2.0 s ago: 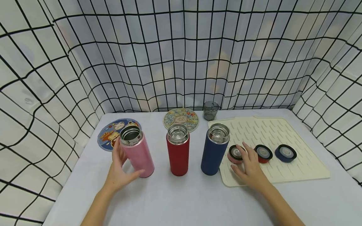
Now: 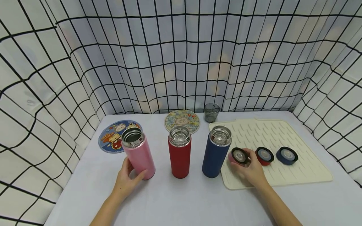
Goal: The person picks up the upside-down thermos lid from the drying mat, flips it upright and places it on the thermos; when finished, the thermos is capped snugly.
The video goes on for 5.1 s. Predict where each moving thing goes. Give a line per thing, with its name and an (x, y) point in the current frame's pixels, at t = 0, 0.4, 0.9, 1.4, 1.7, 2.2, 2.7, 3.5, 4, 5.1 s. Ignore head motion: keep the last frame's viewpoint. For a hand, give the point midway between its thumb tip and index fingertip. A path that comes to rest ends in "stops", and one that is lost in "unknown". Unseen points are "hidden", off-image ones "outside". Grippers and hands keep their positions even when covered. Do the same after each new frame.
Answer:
pink thermos lid: (239, 157) (244, 150) (250, 149) (251, 154) (241, 158) (209, 164) (183, 158) (150, 142) (139, 137) (131, 134)
right hand: (230, 156) (236, 149) (243, 150) (241, 153) (232, 156) (203, 160) (177, 155) (142, 143) (131, 138) (118, 134)

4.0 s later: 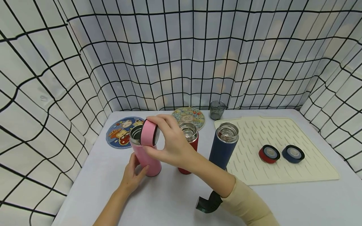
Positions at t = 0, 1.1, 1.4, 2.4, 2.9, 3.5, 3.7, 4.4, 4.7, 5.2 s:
pink thermos lid: (149, 133) (140, 130) (139, 130) (137, 130) (136, 130) (138, 131) stops
right hand: (141, 133) (128, 129) (126, 129) (128, 129) (127, 129) (128, 130) (128, 130) (128, 131) (130, 127) (133, 127)

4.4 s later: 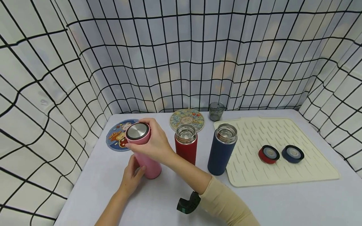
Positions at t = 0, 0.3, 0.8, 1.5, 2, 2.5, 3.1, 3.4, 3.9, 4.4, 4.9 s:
right hand: (128, 133) (130, 129) (133, 129) (132, 126) (130, 129) (135, 127) (135, 126) (136, 127) (132, 130) (133, 128) (134, 128)

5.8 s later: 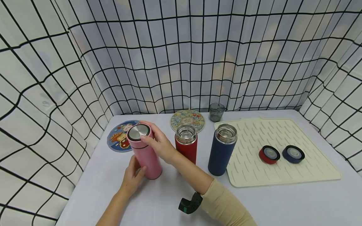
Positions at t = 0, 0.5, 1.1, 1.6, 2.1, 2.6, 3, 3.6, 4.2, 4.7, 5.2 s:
right hand: (135, 129) (133, 132) (133, 130) (133, 130) (134, 130) (135, 128) (135, 129) (133, 133) (134, 132) (134, 132) (138, 136)

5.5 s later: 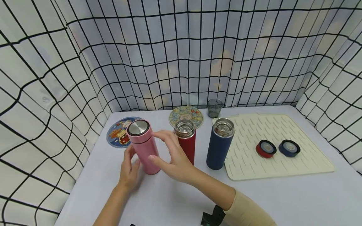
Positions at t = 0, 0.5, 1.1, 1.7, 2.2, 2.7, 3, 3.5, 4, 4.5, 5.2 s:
red thermos lid: (266, 149) (266, 149) (266, 149) (266, 149) (267, 147) (267, 148) (266, 148) (266, 147) (265, 142) (262, 140) (232, 141)
left hand: (131, 150) (122, 156) (171, 164) (174, 149) (175, 152) stops
right hand: (145, 145) (178, 170) (221, 166) (252, 146) (258, 146) (260, 147) (260, 146) (258, 146) (257, 142) (250, 140) (220, 138)

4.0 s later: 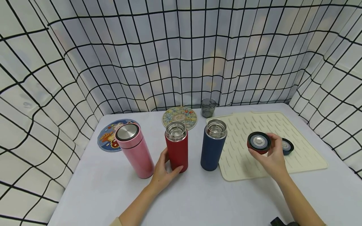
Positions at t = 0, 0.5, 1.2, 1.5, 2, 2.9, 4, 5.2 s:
red thermos lid: (259, 143) (254, 143) (221, 145) (199, 145) (182, 129) (173, 125) stops
right hand: (250, 143) (243, 141) (212, 141) (192, 143) (176, 127) (165, 124) (166, 126) (169, 123)

